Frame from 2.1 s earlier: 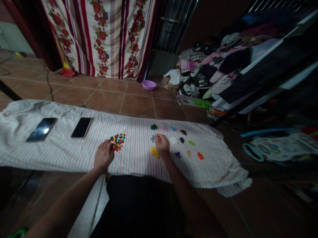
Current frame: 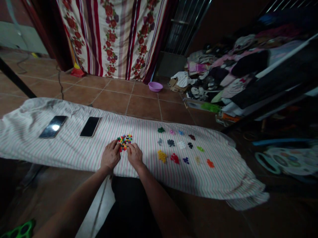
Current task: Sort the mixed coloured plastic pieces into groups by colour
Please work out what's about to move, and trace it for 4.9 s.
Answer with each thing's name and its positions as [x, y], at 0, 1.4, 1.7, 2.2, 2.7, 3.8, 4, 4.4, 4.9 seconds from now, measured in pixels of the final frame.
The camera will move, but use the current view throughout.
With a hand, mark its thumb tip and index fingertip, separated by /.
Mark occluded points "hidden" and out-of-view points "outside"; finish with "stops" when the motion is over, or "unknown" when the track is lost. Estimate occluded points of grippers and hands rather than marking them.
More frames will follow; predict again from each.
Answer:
small dark green plastic piece: hidden hidden hidden [127, 138] [156, 131] [160, 131] hidden hidden hidden
right hand: [128, 148]/[125, 145] [124, 145]/[120, 143] [123, 144]/[121, 143] [127, 141]/[125, 139] [158, 132]/[155, 130] [162, 131]/[160, 130] [153, 134]/[150, 133] [131, 141]/[128, 140] [124, 141]/[123, 139]

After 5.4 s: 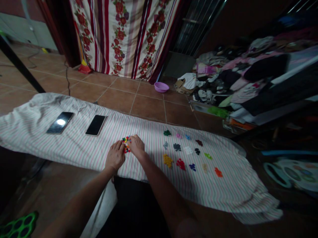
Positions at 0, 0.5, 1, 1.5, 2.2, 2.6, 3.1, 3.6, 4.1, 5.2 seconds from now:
small dark green plastic piece: hidden hidden hidden [126, 138] [141, 136] [165, 133] hidden hidden hidden hidden
right hand: [129, 141]/[128, 140] [128, 141]/[128, 140] [128, 141]/[127, 139] [128, 141]/[126, 139] [142, 138]/[140, 136] [167, 134]/[165, 132] [172, 133]/[169, 132] [156, 135]/[153, 133] [127, 139]/[125, 140] [126, 139]/[125, 140]

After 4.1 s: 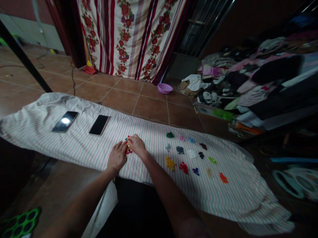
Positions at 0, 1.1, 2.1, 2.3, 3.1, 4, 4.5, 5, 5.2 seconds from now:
small black plastic piece: hidden hidden [147, 143] [160, 145] [203, 155] hidden hidden hidden hidden
right hand: [129, 140]/[127, 141] [128, 140]/[127, 141] [147, 145]/[145, 142] [161, 148]/[159, 145] [207, 159]/[203, 155] [173, 147]/[169, 145] [134, 145]/[130, 144] [132, 144]/[129, 145] [131, 143]/[129, 145]

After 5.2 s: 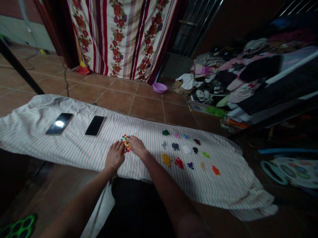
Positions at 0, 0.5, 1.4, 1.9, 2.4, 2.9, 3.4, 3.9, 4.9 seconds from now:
small black plastic piece: hidden hidden [142, 142] [175, 144] [196, 147] [194, 148] hidden hidden hidden
left hand: [123, 151]/[125, 145] [122, 151]/[125, 145] [122, 151]/[125, 145] [122, 151]/[125, 145] [122, 151]/[125, 146] [122, 151]/[125, 145] [122, 151]/[124, 145] [122, 151]/[125, 145] [122, 151]/[123, 151]
right hand: [128, 142]/[126, 144] [130, 142]/[126, 141] [143, 144]/[141, 142] [176, 146]/[174, 144] [199, 149]/[195, 147] [197, 148]/[193, 146] [195, 145]/[190, 142] [147, 144]/[143, 142] [133, 144]/[130, 144]

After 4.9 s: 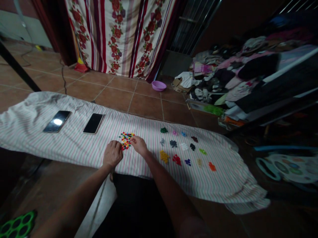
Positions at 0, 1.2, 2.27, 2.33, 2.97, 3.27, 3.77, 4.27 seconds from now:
small navy blue plastic piece: hidden [135, 141] [157, 138] [158, 138] [191, 150] [197, 151] [192, 150] hidden

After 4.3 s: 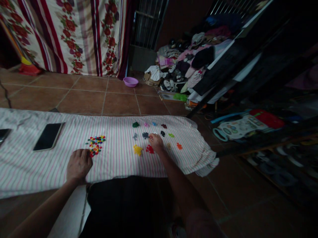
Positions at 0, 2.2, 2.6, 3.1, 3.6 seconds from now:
small navy blue plastic piece: hidden [162, 126] [163, 133] [168, 135] [164, 137]
left hand: [89, 156]/[91, 154] [89, 157]/[91, 156] [87, 160]/[90, 160] [86, 162]/[88, 163] unknown
right hand: [151, 139]/[148, 137] [167, 135]/[159, 128] [170, 137]/[163, 133] [170, 137]/[166, 134] [168, 141]/[163, 137]

